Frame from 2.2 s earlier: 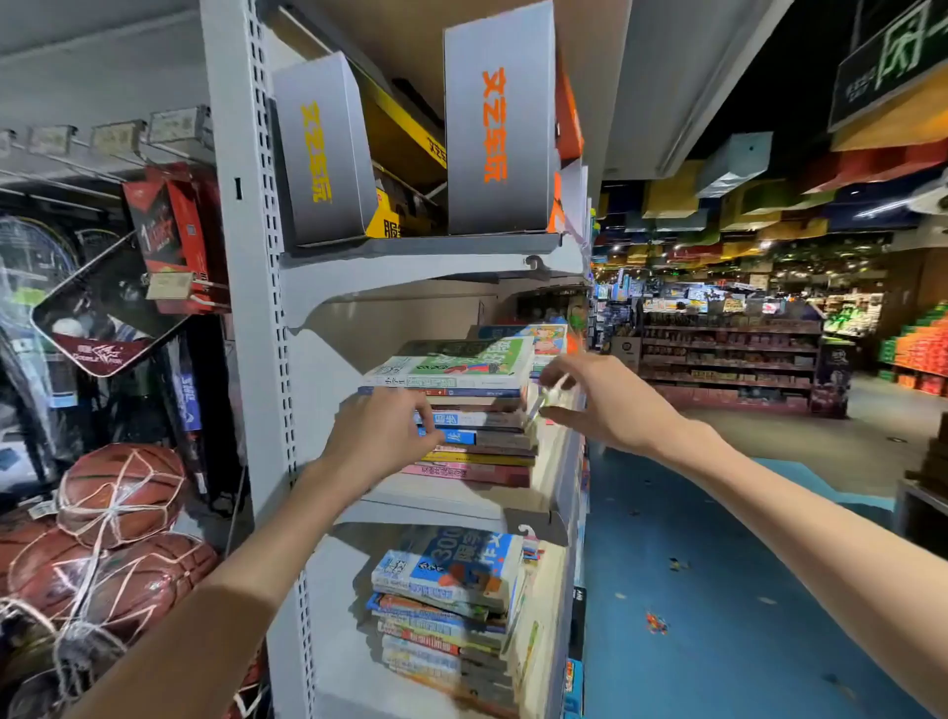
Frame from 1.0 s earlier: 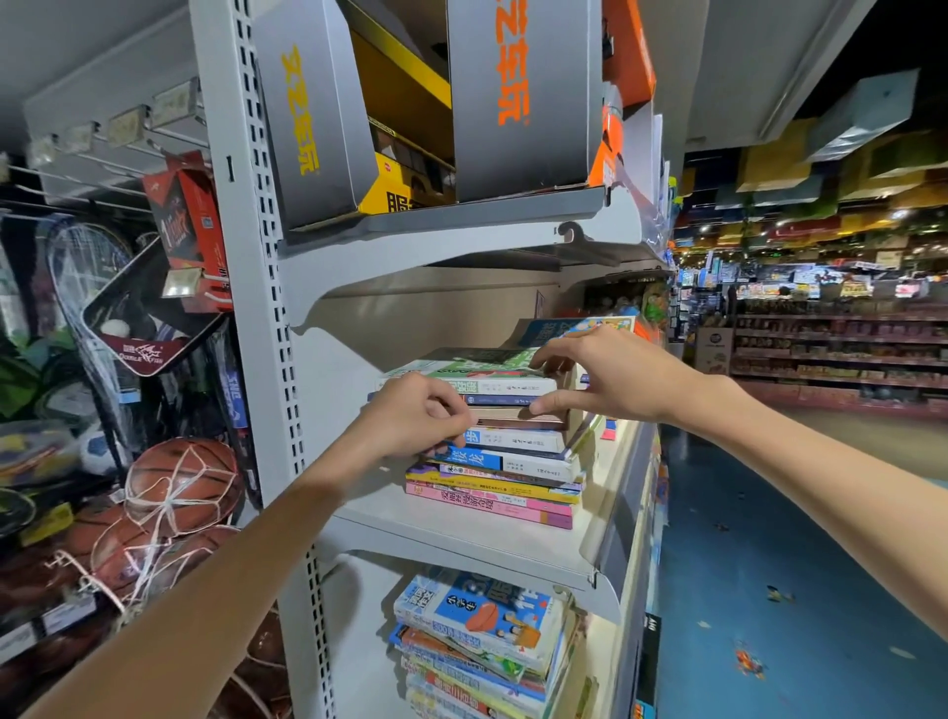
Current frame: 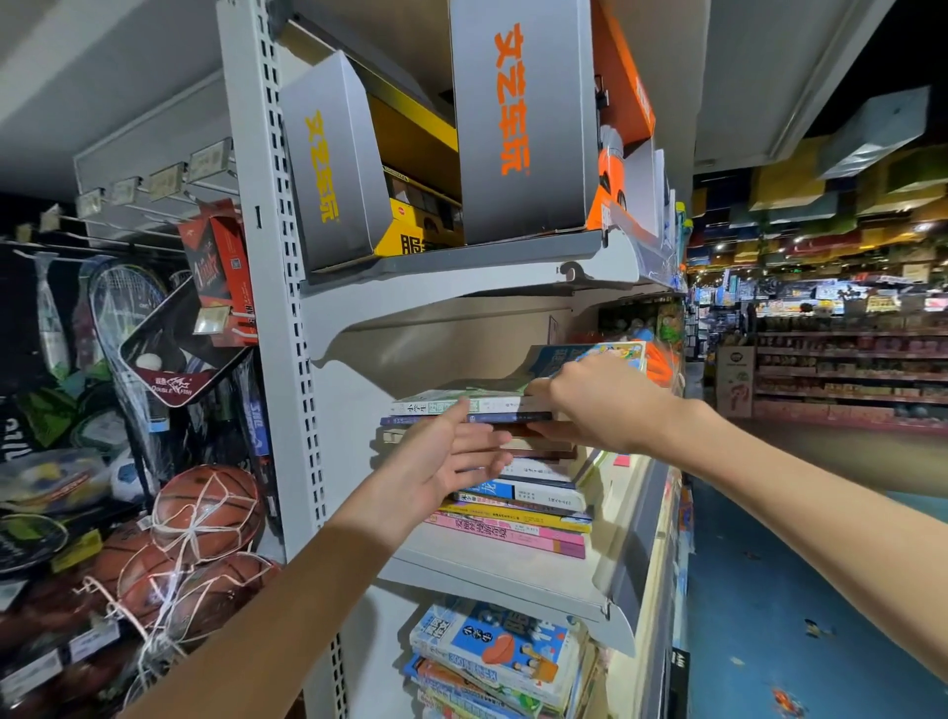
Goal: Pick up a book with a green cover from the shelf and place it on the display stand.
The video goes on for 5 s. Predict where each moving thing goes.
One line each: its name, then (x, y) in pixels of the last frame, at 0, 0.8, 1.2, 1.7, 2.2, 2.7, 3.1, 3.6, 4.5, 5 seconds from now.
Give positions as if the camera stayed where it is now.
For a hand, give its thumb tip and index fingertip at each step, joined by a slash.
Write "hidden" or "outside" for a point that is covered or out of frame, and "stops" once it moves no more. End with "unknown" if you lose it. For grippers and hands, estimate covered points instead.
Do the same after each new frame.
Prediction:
green and white covered books: (471, 406) (372, 540) outside outside outside outside outside outside outside outside
left hand: (471, 400)/(490, 435) (316, 561)/(321, 526) outside outside outside outside outside outside outside outside
right hand: (525, 420)/(533, 389) (436, 569)/(435, 508) (165, 713)/(172, 676) outside outside outside outside outside outside outside

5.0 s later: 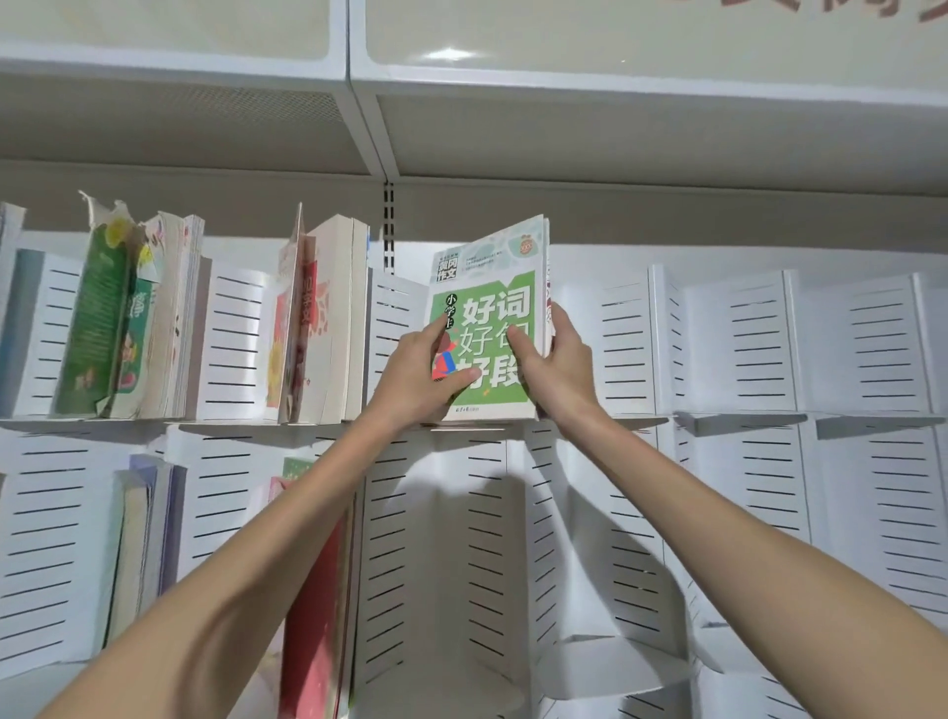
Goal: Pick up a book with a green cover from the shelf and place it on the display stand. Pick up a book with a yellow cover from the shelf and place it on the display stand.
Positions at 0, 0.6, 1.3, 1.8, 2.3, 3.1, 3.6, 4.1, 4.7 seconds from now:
left hand: (476, 372)/(453, 324) (485, 406)/(466, 324) (490, 399)/(468, 340) (640, 475)/(619, 469) outside unknown
right hand: (512, 327)/(523, 309) (507, 361)/(527, 332) (523, 381)/(551, 335) (743, 493)/(738, 469) outside unknown

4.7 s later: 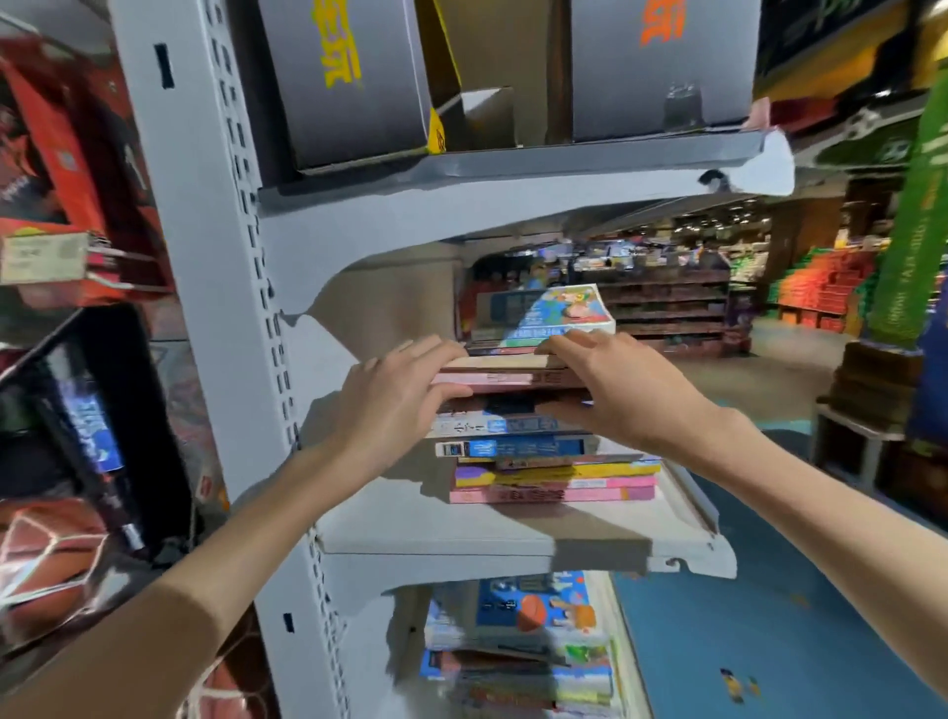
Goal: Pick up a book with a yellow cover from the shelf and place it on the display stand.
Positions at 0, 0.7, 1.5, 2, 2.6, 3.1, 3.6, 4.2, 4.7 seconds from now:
yellow and orange covered books: (504, 372) (384, 438) hidden hidden hidden hidden hidden hidden hidden
left hand: (469, 380)/(470, 357) (379, 402)/(402, 432) unknown
right hand: (536, 403)/(543, 358) (454, 467)/(434, 431) unknown

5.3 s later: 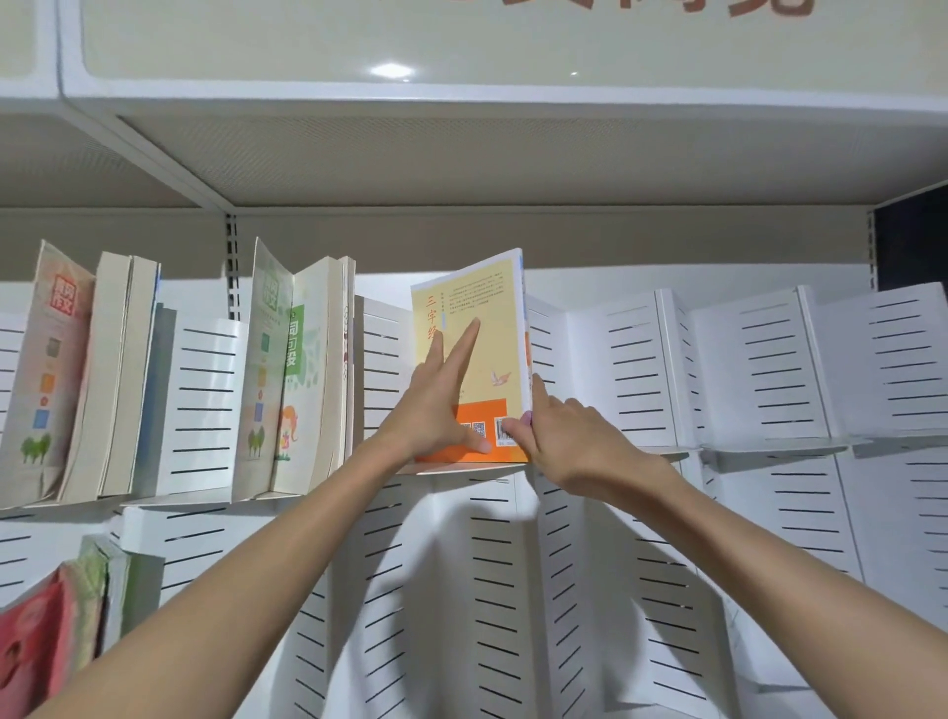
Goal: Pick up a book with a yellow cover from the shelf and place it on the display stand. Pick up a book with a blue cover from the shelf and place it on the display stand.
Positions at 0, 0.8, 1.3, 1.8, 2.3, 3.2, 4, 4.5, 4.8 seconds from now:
left hand: (494, 456)/(474, 319) (702, 518)/(665, 506) unknown
right hand: (504, 417)/(532, 390) (870, 598)/(842, 513) unknown

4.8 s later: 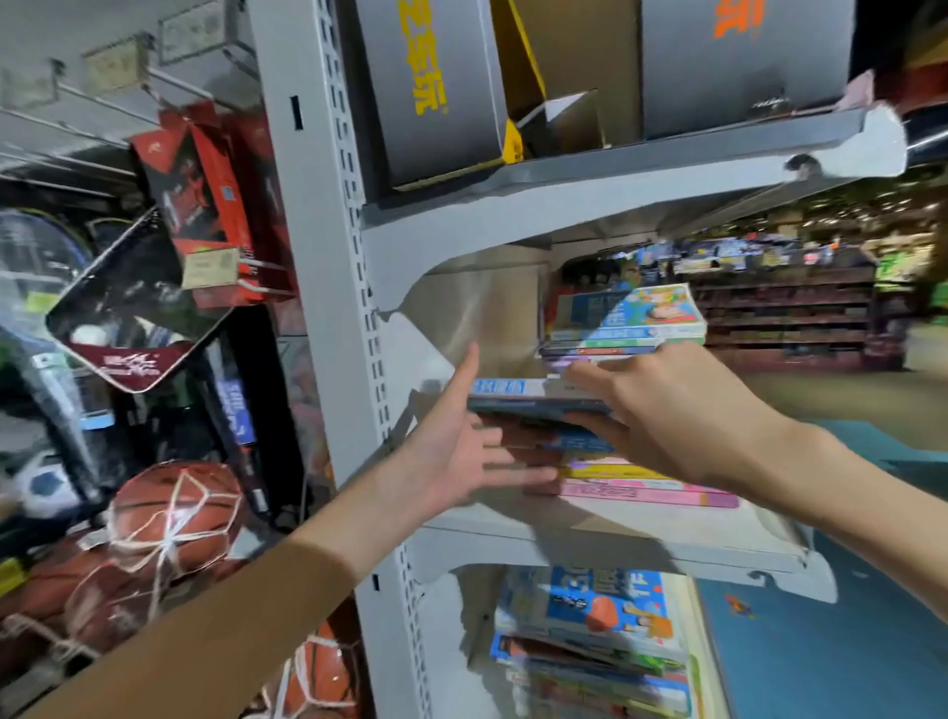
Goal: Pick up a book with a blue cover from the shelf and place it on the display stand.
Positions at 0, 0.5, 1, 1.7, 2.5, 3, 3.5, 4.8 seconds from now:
blue covered books with cartoon child: (530, 393) (479, 456) (63, 642) hidden hidden hidden outside outside
left hand: (492, 354)/(534, 416) (426, 446)/(421, 426) outside unknown
right hand: (577, 411)/(593, 389) (503, 460)/(537, 409) (61, 605)/(91, 545) unknown

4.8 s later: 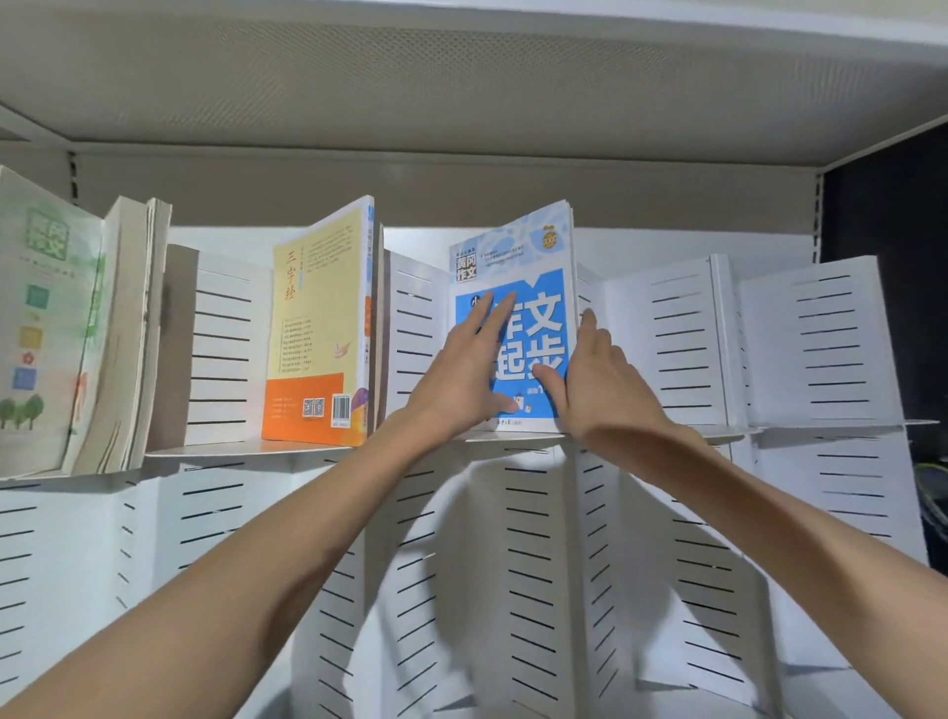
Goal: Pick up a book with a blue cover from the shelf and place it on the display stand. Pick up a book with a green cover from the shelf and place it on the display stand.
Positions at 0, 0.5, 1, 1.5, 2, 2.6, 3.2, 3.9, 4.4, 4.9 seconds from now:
left hand: (513, 408)/(506, 294) (633, 451)/(603, 372) unknown
right hand: (536, 364)/(586, 312) (676, 472)/(688, 386) unknown

